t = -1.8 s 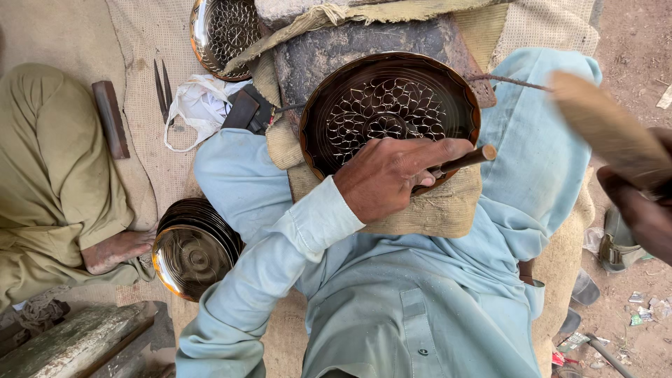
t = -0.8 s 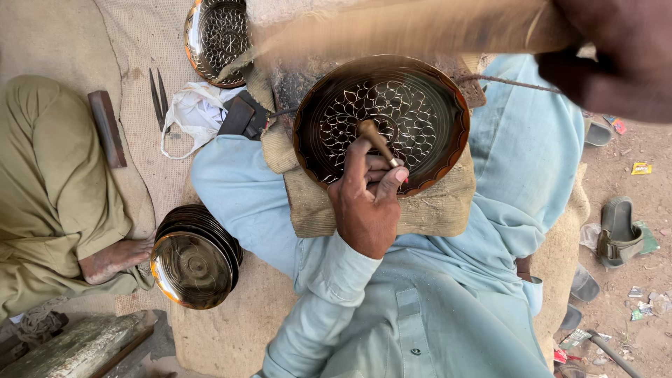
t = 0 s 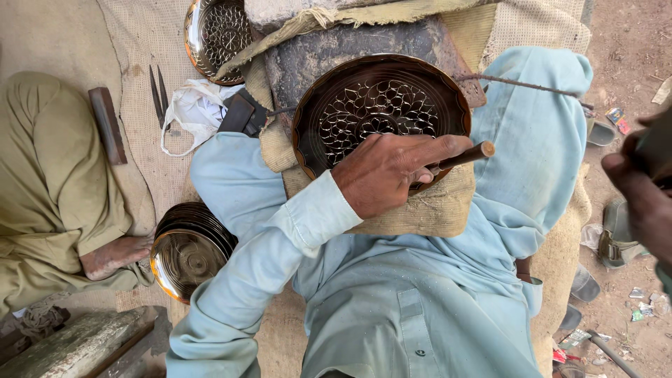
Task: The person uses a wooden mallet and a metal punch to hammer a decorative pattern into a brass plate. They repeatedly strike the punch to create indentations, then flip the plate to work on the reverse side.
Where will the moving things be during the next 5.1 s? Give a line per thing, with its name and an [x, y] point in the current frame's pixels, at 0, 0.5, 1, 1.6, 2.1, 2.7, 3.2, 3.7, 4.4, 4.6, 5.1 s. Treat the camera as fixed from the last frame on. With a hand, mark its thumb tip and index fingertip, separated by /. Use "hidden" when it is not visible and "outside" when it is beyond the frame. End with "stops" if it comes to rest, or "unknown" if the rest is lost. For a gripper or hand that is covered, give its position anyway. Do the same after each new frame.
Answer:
wooden mallet: [656, 147] [510, 81] [435, 8] [613, 36] [612, 140] [510, 104] outside [506, 92] [496, 64] [505, 95] [565, 176]
metal punch: [462, 159] [414, 146] [375, 153] [435, 145] [468, 159] [424, 155] [380, 149] [422, 146] [373, 141] [396, 130] [453, 170]
dark patterned brass plate: [381, 124] [381, 124] [381, 124] [381, 124] [381, 124] [381, 124] [381, 124] [381, 124] [377, 134] [389, 129] [394, 132]
left hand: [432, 175]/[469, 143] [412, 164]/[410, 120] [410, 172]/[382, 155] [426, 179]/[435, 132] [439, 181]/[479, 144] [417, 176]/[424, 125] [411, 170]/[387, 151] [421, 172]/[420, 128] [381, 166]/[373, 119] [383, 167]/[394, 114] [402, 184]/[451, 155]
right hand: [608, 166]/[622, 158] [634, 72]/[599, 37] [563, 71]/[534, 8] [622, 135]/[635, 86] [614, 173]/[640, 149] [625, 117]/[596, 72] [557, 77]/outside [615, 101]/[586, 50] [472, 138]/[503, 119] [465, 161]/[495, 134] [522, 195]/[549, 189]

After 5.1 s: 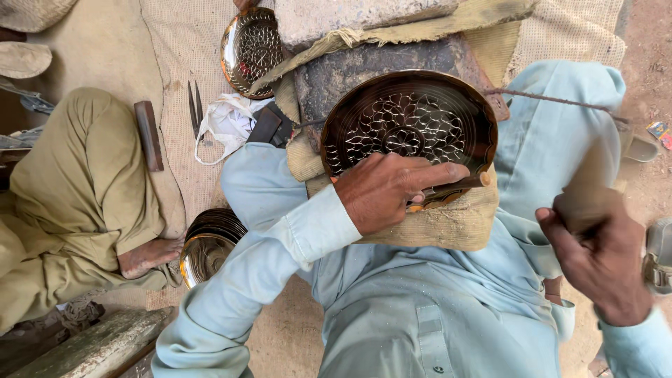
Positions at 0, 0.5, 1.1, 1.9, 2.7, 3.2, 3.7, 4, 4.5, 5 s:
wooden mallet: [588, 191] [500, 134] [482, 112] [641, 105] [410, 104] [504, 153] [603, 120] [492, 135] [397, 55] [502, 127]
metal punch: [467, 183] [390, 164] [409, 160] [445, 170] [382, 166] [435, 168] [444, 165] [436, 174] [380, 172] [434, 164]
left hand: [417, 195]/[465, 167] [401, 190]/[390, 155] [413, 181]/[406, 148] [417, 190]/[447, 156] [409, 186]/[385, 164] [421, 192]/[432, 149] [415, 189]/[445, 145] [424, 191]/[439, 147] [413, 188]/[388, 174] [425, 193]/[435, 146]
right hand: [542, 210]/[571, 204] [566, 161]/[558, 128] [565, 144]/[555, 109] [563, 188]/[592, 166] [524, 109]/[511, 72] [567, 198]/[572, 165] [568, 184]/[596, 155] [578, 159]/[577, 125] [507, 124]/[508, 78] [571, 173]/[566, 127]

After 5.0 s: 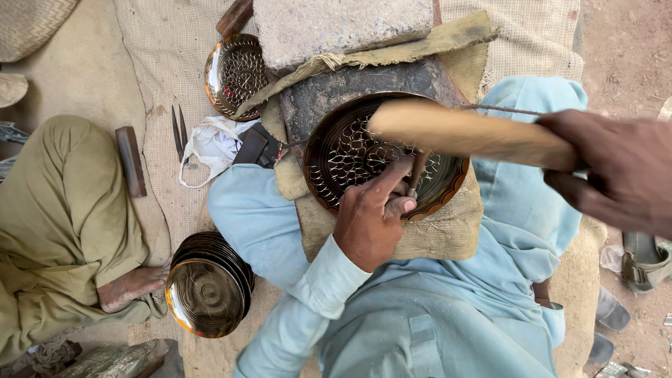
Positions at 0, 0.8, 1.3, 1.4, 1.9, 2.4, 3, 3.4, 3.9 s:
wooden mallet: [478, 136] [548, 94] [403, 93] [395, 118] [527, 115] [483, 127] [408, 128] [486, 134] [474, 103]
metal punch: [417, 173] [430, 177] [368, 183] [371, 182] [430, 170] [432, 176] [381, 181] [424, 177] [358, 165]
left hand: [410, 201]/[417, 157] [409, 200]/[426, 161] [399, 196]/[377, 185] [400, 197]/[378, 184] [412, 201]/[425, 156] [414, 195]/[431, 154] [407, 195]/[380, 175] [422, 201]/[424, 155] [381, 186]/[367, 158]
right hand: [542, 177]/[535, 135] [540, 163]/[564, 140] [489, 128]/[473, 79] [528, 120]/[503, 91] [542, 171]/[558, 133] [550, 160]/[546, 125] [524, 110]/[487, 84] [558, 141]/[536, 99] [493, 168]/[513, 135]

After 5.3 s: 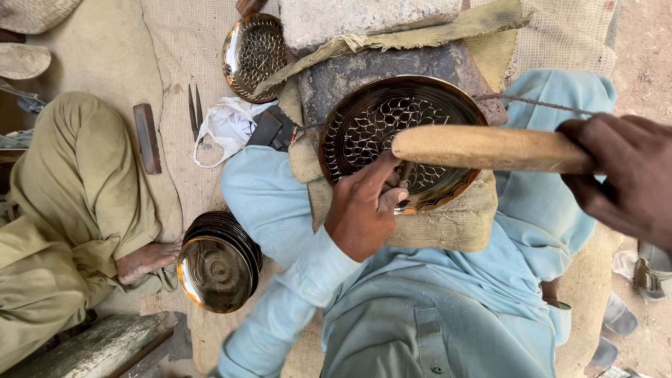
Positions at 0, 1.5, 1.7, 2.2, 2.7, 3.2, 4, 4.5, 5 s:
wooden mallet: [499, 149] [529, 188] [551, 162] [512, 92] [420, 130] [519, 117] [649, 95] [486, 133] [416, 89]
metal punch: [404, 176] [444, 172] [441, 171] [416, 160] [374, 177] [426, 162] [449, 173] [413, 173] [387, 169]
left hand: [402, 192]/[403, 146] [419, 193]/[450, 155] [418, 190]/[446, 150] [407, 193]/[412, 152] [401, 187]/[377, 175] [415, 195]/[421, 149] [420, 191]/[451, 155] [412, 194]/[411, 155] [409, 190]/[388, 164]
right hand: [558, 164]/[565, 127] [548, 232]/[565, 200] [567, 208]/[590, 179] [547, 153]/[560, 108] [529, 116]/[496, 78] [561, 173]/[575, 129] [571, 182]/[603, 156] [555, 153]/[541, 113] [532, 112]/[510, 70]

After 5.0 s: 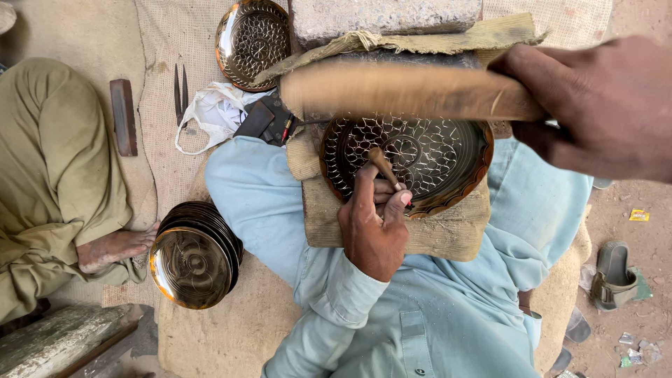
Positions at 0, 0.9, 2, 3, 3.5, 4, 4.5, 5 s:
wooden mallet: [420, 92] [517, 177] [481, 133] [515, 155] [539, 167] [493, 140] [401, 80] [469, 132]
metal punch: [386, 170] [449, 182] [407, 170] [442, 175] [451, 179] [435, 176] [380, 178] [426, 172]
left hand: [406, 192]/[387, 165] [426, 200]/[456, 163] [414, 190]/[406, 155] [425, 195]/[448, 147] [426, 198]/[458, 161] [420, 196]/[438, 149] [412, 191]/[387, 176] [427, 193]/[423, 151]
right hand: [530, 126]/[513, 84] [545, 227]/[562, 195] [553, 158]/[545, 120] [568, 189]/[570, 154] [556, 215]/[584, 186] [559, 162]/[560, 117] [527, 131]/[509, 77] [563, 139]/[543, 102]

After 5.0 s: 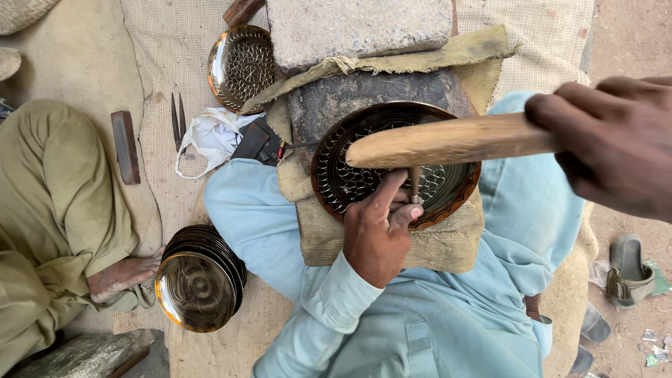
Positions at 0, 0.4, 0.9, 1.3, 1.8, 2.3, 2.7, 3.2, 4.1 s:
wooden mallet: [457, 141] [496, 168] [491, 143] [480, 135] [519, 186] [544, 152] [440, 147] [420, 137] [527, 182]
metal punch: [415, 184] [441, 193] [386, 181] [357, 161] [439, 206] [419, 187] [359, 196] [377, 186] [438, 200]
left hand: [417, 204]/[410, 163] [423, 211]/[445, 170] [394, 207]/[393, 173] [369, 197]/[363, 152] [405, 211]/[444, 187] [395, 206]/[419, 169] [388, 206]/[361, 192] [392, 209]/[375, 174] [403, 207]/[449, 177]
right hand: [549, 142]/[526, 107] [555, 206]/[560, 172] [495, 193]/[522, 158] [462, 189]/[490, 175] [527, 219]/[549, 200] [537, 194]/[562, 172] [525, 146]/[508, 104] [529, 147]/[518, 114] [547, 224]/[566, 201]

